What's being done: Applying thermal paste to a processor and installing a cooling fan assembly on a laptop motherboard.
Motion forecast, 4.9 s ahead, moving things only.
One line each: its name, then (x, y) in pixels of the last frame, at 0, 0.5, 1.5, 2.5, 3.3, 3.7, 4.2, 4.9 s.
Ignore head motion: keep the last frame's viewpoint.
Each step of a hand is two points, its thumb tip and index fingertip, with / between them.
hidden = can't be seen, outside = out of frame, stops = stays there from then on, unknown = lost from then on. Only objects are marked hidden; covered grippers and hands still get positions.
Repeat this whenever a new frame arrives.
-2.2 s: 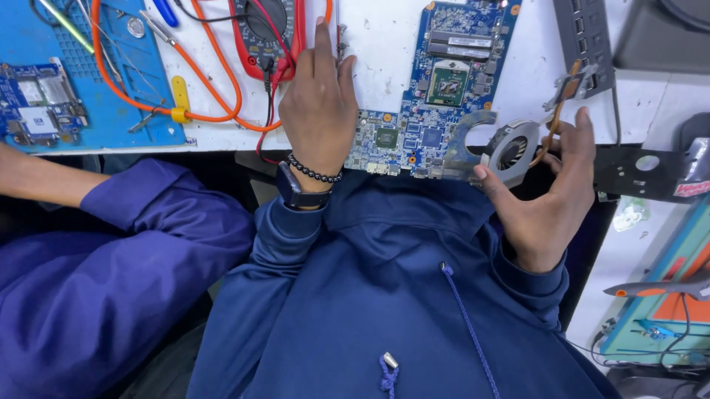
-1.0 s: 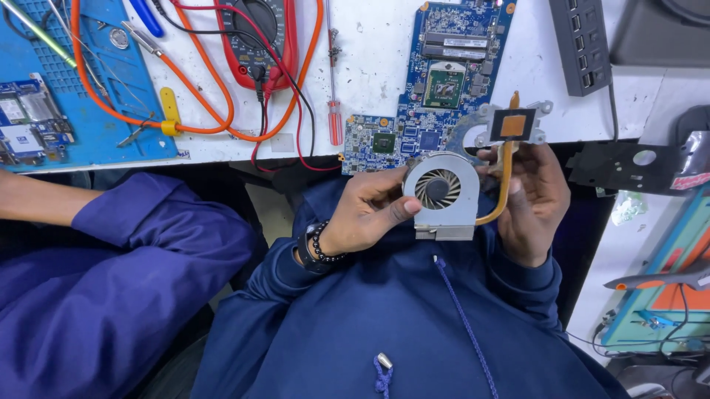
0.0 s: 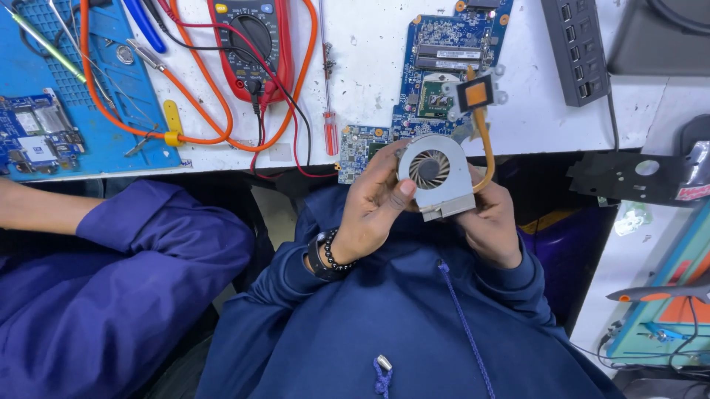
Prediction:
cooling fan and heatsink assembly: (444, 166) (453, 172) (505, 137) (539, 192) (459, 181) (431, 187) (430, 198) (486, 222)
blue laptop motherboard: (430, 111) (430, 111) (430, 111) (434, 114) (436, 134) stops
left hand: (407, 180)/(425, 153) (441, 209)/(426, 170) (421, 190)/(417, 163) (373, 182)/(380, 200) (357, 184)/(373, 173) (342, 199)/(333, 193) (394, 207)/(387, 171) (396, 218)/(384, 182)
right hand: (437, 195)/(439, 185) (482, 184)/(470, 181) (526, 83)/(529, 75) (523, 217)/(540, 173) (471, 212)/(479, 165) (444, 217)/(450, 174) (450, 221)/(454, 183) (485, 207)/(490, 176)

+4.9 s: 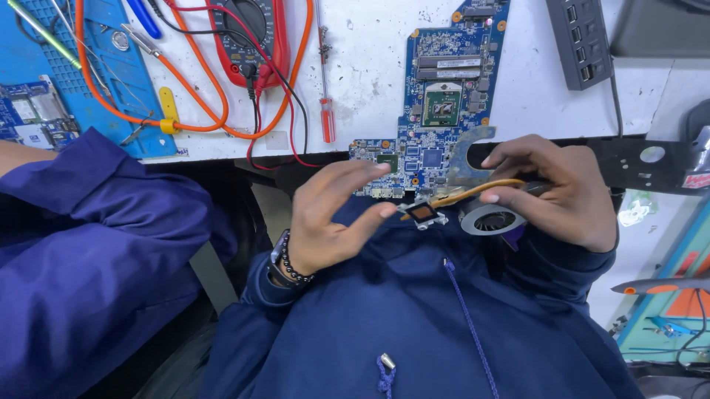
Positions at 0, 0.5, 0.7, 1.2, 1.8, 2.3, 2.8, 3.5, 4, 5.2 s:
cooling fan and heatsink assembly: (486, 211) (491, 210) (496, 205) (543, 209) (554, 193) (506, 187) (531, 200) (550, 198) (550, 188) (531, 189)
blue laptop motherboard: (436, 124) (436, 124) (436, 124) (436, 124) (423, 127) (430, 125) (429, 144) (436, 160) (438, 159) (431, 156)
left hand: (394, 205)/(382, 168) (446, 217)/(450, 207) (443, 202)/(445, 194) (358, 180)/(350, 156) (414, 157)/(383, 88) (418, 182)/(378, 126) (421, 191)/(385, 142) (397, 173)/(415, 156) (411, 179)/(392, 191) (404, 181)/(417, 154)
right hand: (485, 195)/(490, 164) (498, 203)/(496, 155) (526, 217)/(522, 154) (576, 173)/(565, 144) (602, 177)/(592, 139) (536, 168)/(509, 159) (544, 181)/(534, 164) (572, 183)/(559, 163) (592, 194)/(587, 187) (551, 215)/(576, 163)

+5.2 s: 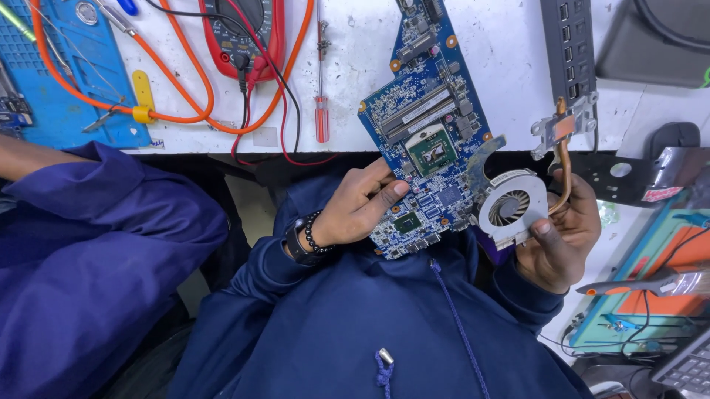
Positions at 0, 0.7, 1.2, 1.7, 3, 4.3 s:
cooling fan and heatsink assembly: (521, 197) (484, 222) (437, 225) (575, 229) (540, 200) (542, 180)
blue laptop motherboard: (432, 161) (425, 149) (426, 141) (417, 144) (422, 157) (416, 154)
left hand: (403, 184)/(416, 157) (407, 185)/(374, 192) (378, 175)/(409, 160) (368, 171)/(379, 186) (386, 177)/(375, 195) (384, 176)/(369, 195)
right hand: (540, 223)/(564, 175) (508, 242)/(526, 187) (462, 242)/(477, 184) (580, 233)/(601, 189) (575, 264)/(535, 252) (500, 194)/(589, 222)

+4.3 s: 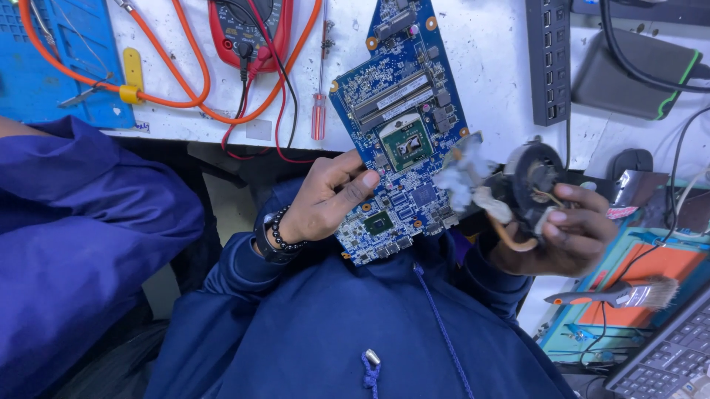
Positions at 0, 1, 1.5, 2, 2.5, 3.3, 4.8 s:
cooling fan and heatsink assembly: (519, 188) (604, 195) (601, 181) (589, 209) (518, 179) (488, 160) (472, 155)
blue laptop motherboard: (407, 155) (411, 157) (414, 156) (418, 155) (426, 150) (425, 143) (420, 141)
left hand: (375, 175)/(358, 193) (376, 180)/(346, 194) (380, 178)/(354, 195) (380, 180)/(379, 190) (390, 186)/(382, 191) (392, 181)/(383, 187) (386, 170)/(371, 188)
right hand: (481, 200)/(559, 228) (618, 223)/(614, 167) (672, 242)/(661, 155) (657, 283)/(643, 244) (483, 225)/(525, 188) (450, 190)/(554, 178) (435, 180)/(524, 150)

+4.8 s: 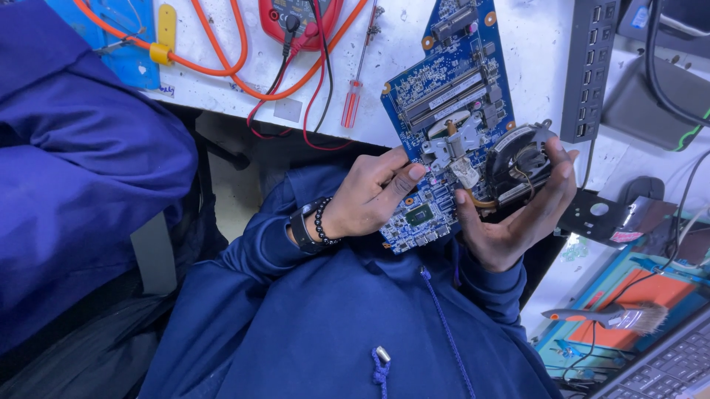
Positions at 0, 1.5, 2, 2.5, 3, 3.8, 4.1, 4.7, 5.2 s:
cooling fan and heatsink assembly: (508, 166) (488, 145) (503, 116) (513, 109) (504, 101) (479, 90) (479, 91) (480, 99) (510, 99)
blue laptop motherboard: (450, 146) (426, 140) (434, 111) (449, 99) stops
left hand: (419, 171)/(397, 187) (425, 184)/(426, 149) (419, 160)/(403, 116) (432, 125)/(431, 101) (443, 117)/(441, 99) (443, 108)/(431, 96) (444, 111)/(435, 89) (441, 115)/(430, 97) (444, 118)/(443, 98)
right hand: (463, 187)/(567, 168) (445, 187)/(513, 123) (455, 161)/(534, 85) (470, 148)/(533, 73) (473, 120)/(526, 61) (440, 99)/(471, 76) (438, 102)/(471, 74) (451, 99)/(469, 85) (468, 134)/(525, 79)

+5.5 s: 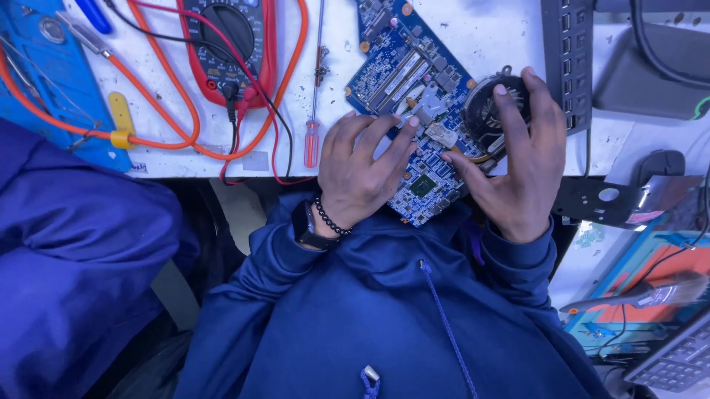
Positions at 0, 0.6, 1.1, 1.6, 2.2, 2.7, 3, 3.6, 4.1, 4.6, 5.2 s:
blue laptop motherboard: (422, 113) (422, 113) (422, 113) (422, 113) (413, 100) (417, 103) (421, 105) stops
left hand: (414, 142)/(414, 121) (414, 140)/(418, 116) (392, 139)/(421, 112) (423, 147)/(425, 107) (425, 139)/(421, 99) (429, 142)/(428, 99) (423, 140)/(425, 102) (365, 126)/(418, 98) (381, 113)/(415, 105) (398, 120)/(417, 104) (382, 114)/(413, 104)
right hand: (441, 148)/(498, 88) (452, 139)/(498, 87) (453, 139)/(488, 85) (455, 141)/(496, 83) (455, 125)/(530, 77) (454, 144)/(528, 83) (454, 141)/(523, 80) (444, 141)/(517, 70) (444, 155)/(503, 70) (455, 144)/(504, 67) (457, 144)/(506, 66)

